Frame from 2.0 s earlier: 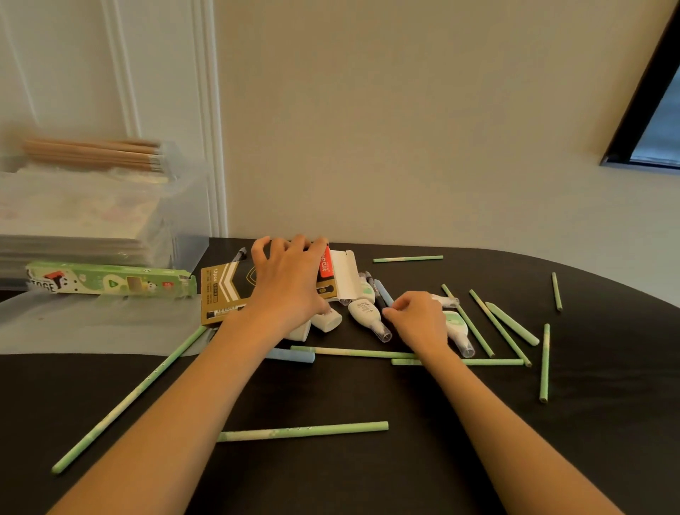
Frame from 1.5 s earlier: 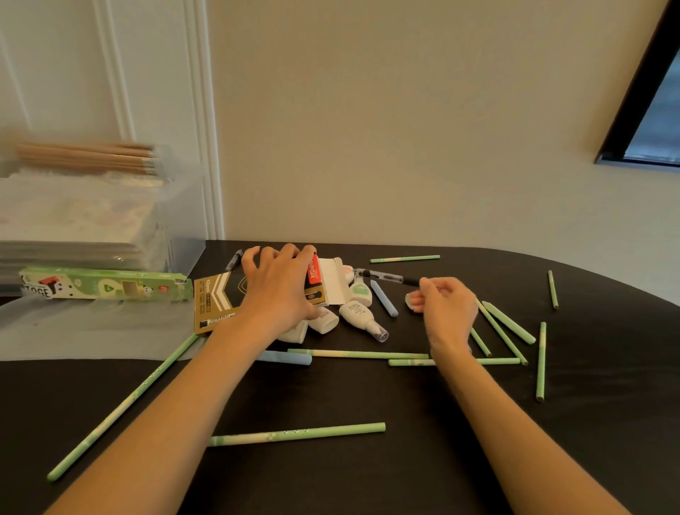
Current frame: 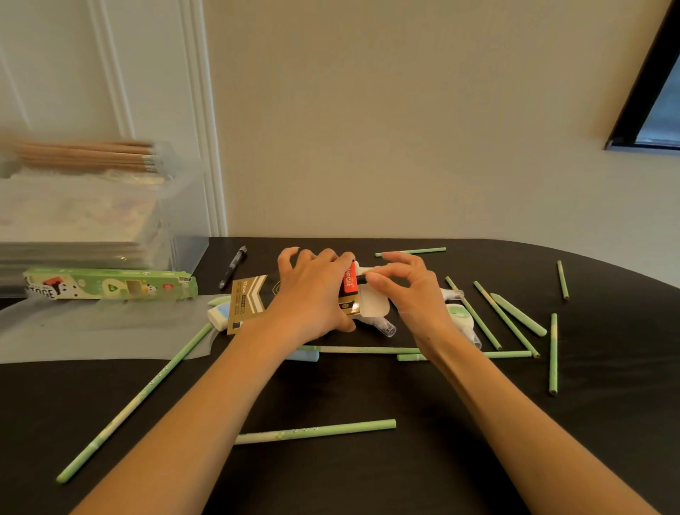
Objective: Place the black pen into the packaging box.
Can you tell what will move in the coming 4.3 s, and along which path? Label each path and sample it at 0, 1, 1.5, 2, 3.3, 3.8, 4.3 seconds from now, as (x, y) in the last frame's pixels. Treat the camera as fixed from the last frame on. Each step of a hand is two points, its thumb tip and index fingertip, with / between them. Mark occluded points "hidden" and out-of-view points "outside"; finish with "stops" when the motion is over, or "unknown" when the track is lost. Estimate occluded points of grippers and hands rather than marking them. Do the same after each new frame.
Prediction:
black and gold pen box: (292, 299) (302, 301) (290, 282) (145, 253) (279, 290) (286, 293) (288, 296)
black pen: (233, 267) (233, 267) (233, 267) (233, 267) (404, 265) (405, 256) (410, 262)
left hand: (360, 315)/(357, 244) (375, 322)/(365, 251) (366, 291)/(348, 218) (229, 256)/(202, 207) (342, 305)/(335, 233) (347, 311)/(339, 236) (350, 315)/(344, 240)
right hand: (365, 275)/(361, 273) (368, 271)/(356, 275) (376, 256)/(365, 241) (255, 254)/(257, 262) (451, 254)/(442, 252) (442, 249)/(438, 246) (447, 252)/(443, 259)

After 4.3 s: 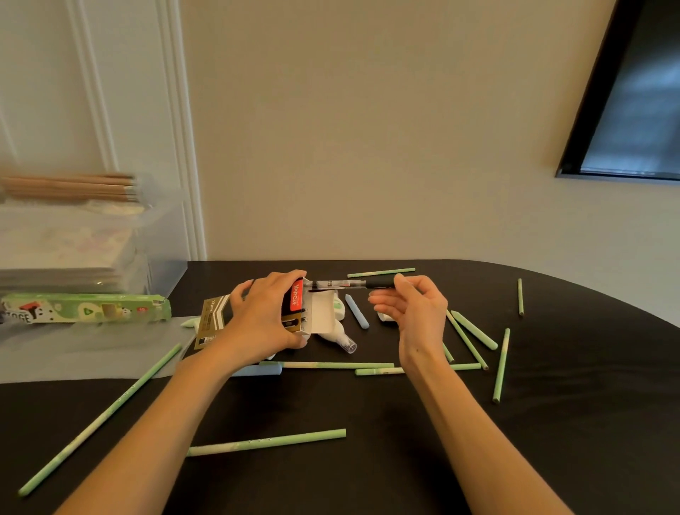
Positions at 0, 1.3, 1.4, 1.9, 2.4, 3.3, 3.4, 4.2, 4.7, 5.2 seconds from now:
black and gold pen box: (253, 315) (279, 324) (280, 324) (289, 326) (305, 308) (333, 324) (331, 326) (325, 322) (325, 324) (271, 204)
black pen: (354, 284) (345, 294) (345, 294) hidden hidden hidden hidden hidden hidden hidden
left hand: (312, 333)/(307, 263) (342, 347)/(336, 271) (343, 347)/(335, 268) (355, 353)/(336, 258) (368, 318)/(332, 234) (329, 269)/(315, 248) (328, 267)/(316, 249) (324, 268)/(315, 262) (313, 265)/(316, 257) (211, 191)/(206, 202)
right hand: (397, 273)/(391, 279) (358, 282)/(355, 293) (357, 286)/(352, 291) (352, 289)/(352, 290) (397, 283)/(389, 263) (366, 273)/(345, 277) (364, 263)/(342, 270) (343, 255)/(335, 253) (330, 274)/(329, 263) (312, 166)/(321, 171)

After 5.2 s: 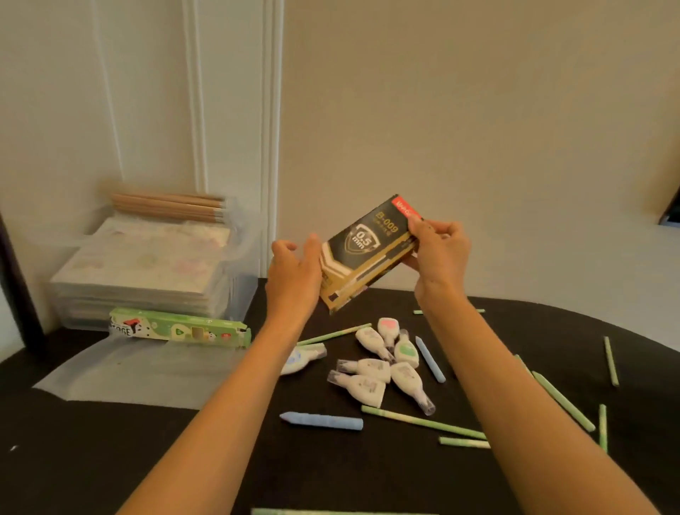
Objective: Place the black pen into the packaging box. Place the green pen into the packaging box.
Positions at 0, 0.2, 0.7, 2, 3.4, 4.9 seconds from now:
black and gold pen box: (367, 253) (303, 206) (207, 226) (179, 263) stops
small clear plastic box: hidden hidden hidden hidden (410, 411) (350, 338)
left hand: (311, 235)/(300, 241) (264, 185)/(235, 195) (173, 196)/(161, 215) (250, 320)/(265, 297) (431, 401)/(440, 397) (393, 352)/(370, 312)
right hand: (413, 217)/(424, 224) (349, 192)/(356, 195) (224, 217)/(235, 205) (320, 324)/(335, 306) (443, 396)/(407, 361) (403, 387)/(397, 380)

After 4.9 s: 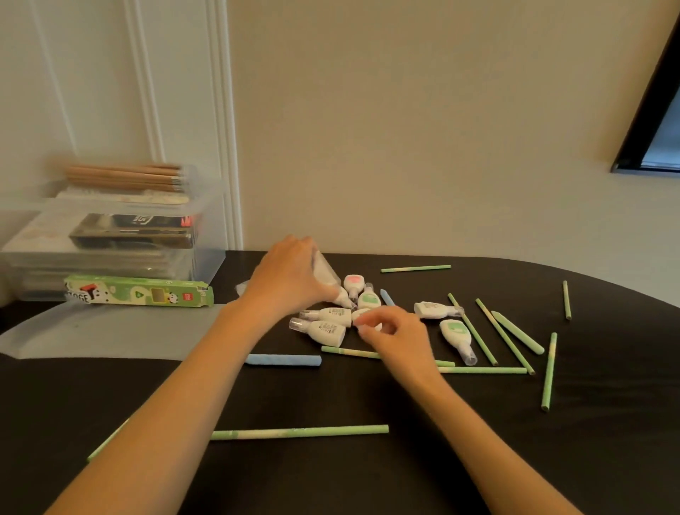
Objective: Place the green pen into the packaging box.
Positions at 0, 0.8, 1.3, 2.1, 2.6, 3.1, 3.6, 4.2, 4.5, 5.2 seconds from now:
small clear plastic box: (303, 278) (292, 300) (324, 317) (326, 320) (315, 319) (306, 326) (309, 323) (298, 327) (295, 337) (302, 341)
blue chalk-like pen: (278, 360) (406, 300) (397, 300) (364, 315) (354, 314) (343, 321) (345, 318) (337, 326) (335, 342) (343, 345)
blue chalk-like pen: (387, 298) (387, 298) (387, 298) (387, 298) (387, 298) (392, 306) (361, 295) (360, 306) (389, 313) (375, 317)
left hand: (344, 287)/(323, 253) (342, 298)/(323, 268) (380, 320)/(360, 282) (383, 320)/(360, 286) (369, 312)/(346, 283) (357, 314)/(334, 280) (357, 309)/(336, 271) (352, 315)/(330, 264) (348, 328)/(330, 279) (357, 341)/(336, 288)
right hand: (358, 322)/(351, 316) (383, 309)/(407, 280) (400, 293)/(397, 287) (378, 305)/(377, 295) (424, 290)/(397, 300) (392, 314)/(401, 323) (380, 306)/(377, 303) (362, 326)/(344, 313) (372, 313)/(371, 309) (368, 308)/(361, 310)

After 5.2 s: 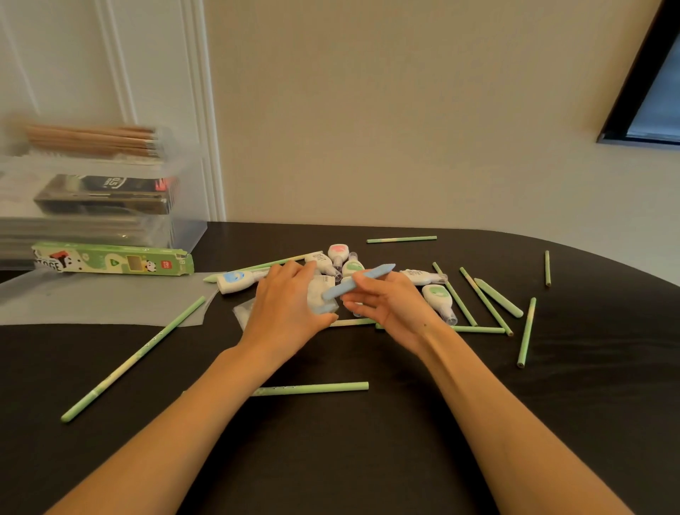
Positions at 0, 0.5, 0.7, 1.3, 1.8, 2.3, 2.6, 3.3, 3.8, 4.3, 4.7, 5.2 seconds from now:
small clear plastic box: (285, 306) (281, 305) (280, 305) (298, 301) (309, 297) (384, 284) (382, 289) (324, 302) (257, 302) (241, 300) (235, 298) (233, 294)
blue chalk-like pen: (325, 308) (323, 307) (321, 304) (334, 307) (347, 300) (418, 288) (415, 295) (362, 306) (296, 304) (281, 300) (276, 295) (275, 288)
blue chalk-like pen: (358, 281) (341, 286) (329, 289) (331, 300) (349, 291) (438, 280) (437, 286) (371, 301) (271, 299) (250, 296) (248, 291) (248, 284)
green chalk-like pen: (499, 297) (499, 297) (499, 297) (499, 297) (499, 297) (493, 289) (496, 291) (400, 276) (308, 275) (273, 284) (265, 281) (264, 272)
left hand: (340, 305)/(319, 254) (337, 301)/(316, 249) (336, 297)/(314, 244) (352, 304)/(339, 249) (364, 299)/(350, 240) (433, 285)/(412, 234) (431, 293)/(411, 241) (378, 307)/(361, 257) (311, 298)/(296, 250) (294, 288)/(274, 245) (288, 286)/(267, 235) (284, 279)/(257, 227)
right hand: (351, 273)/(344, 274) (350, 271)/(355, 262) (352, 269)/(351, 270) (355, 249)/(309, 274) (401, 235)/(354, 266) (506, 296)/(504, 297) (506, 299)/(508, 284) (393, 279)/(412, 254) (330, 269)/(318, 255) (305, 273)/(285, 270) (303, 281)/(282, 262) (306, 261)/(284, 252)

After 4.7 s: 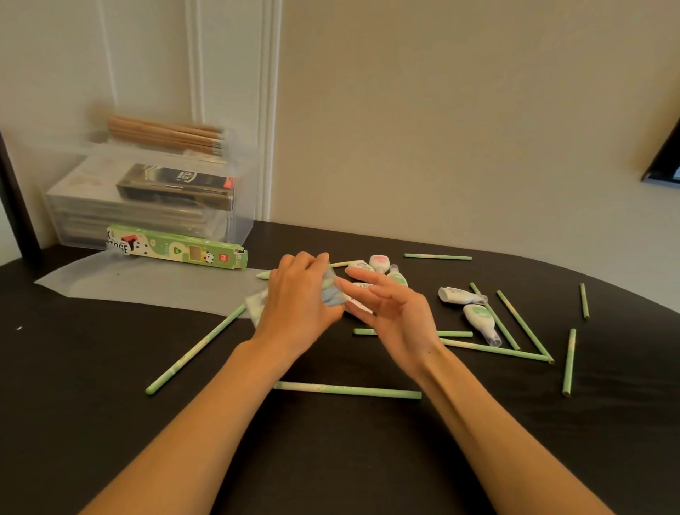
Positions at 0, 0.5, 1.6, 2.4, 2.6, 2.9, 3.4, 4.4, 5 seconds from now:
small clear plastic box: (295, 296) (294, 292) (222, 307) (235, 302) (242, 298) (304, 298) (329, 322) (340, 320) (362, 303)
blue chalk-like pen: (334, 298) (333, 291) hidden hidden hidden (341, 303) (366, 328) (354, 326) (379, 307)
blue chalk-like pen: (331, 292) (331, 285) hidden hidden hidden (338, 296) (362, 320) (345, 324) (369, 306)
green chalk-like pen: (327, 284) (327, 276) hidden hidden hidden (335, 287) (367, 310) (344, 321) (370, 305)
green chalk-like pen: (265, 275) (265, 275) (272, 274) (311, 241) (336, 251) (372, 264) (378, 289) (329, 317) (351, 304)
left hand: (346, 291)/(330, 240) (343, 284)/(321, 232) (264, 285)/(239, 265) (276, 282)/(249, 252) (284, 276)/(257, 235) (355, 294)/(335, 240) (384, 324)/(366, 265) (354, 280)/(331, 248) (367, 279)/(344, 262)
right hand: (365, 288)/(346, 268) (369, 270)/(347, 258) (283, 275)/(285, 274) (310, 236)/(312, 240) (338, 243)/(348, 235) (375, 255)/(392, 241) (397, 268)/(389, 274) (368, 291)/(351, 289) (385, 263)/(367, 261)

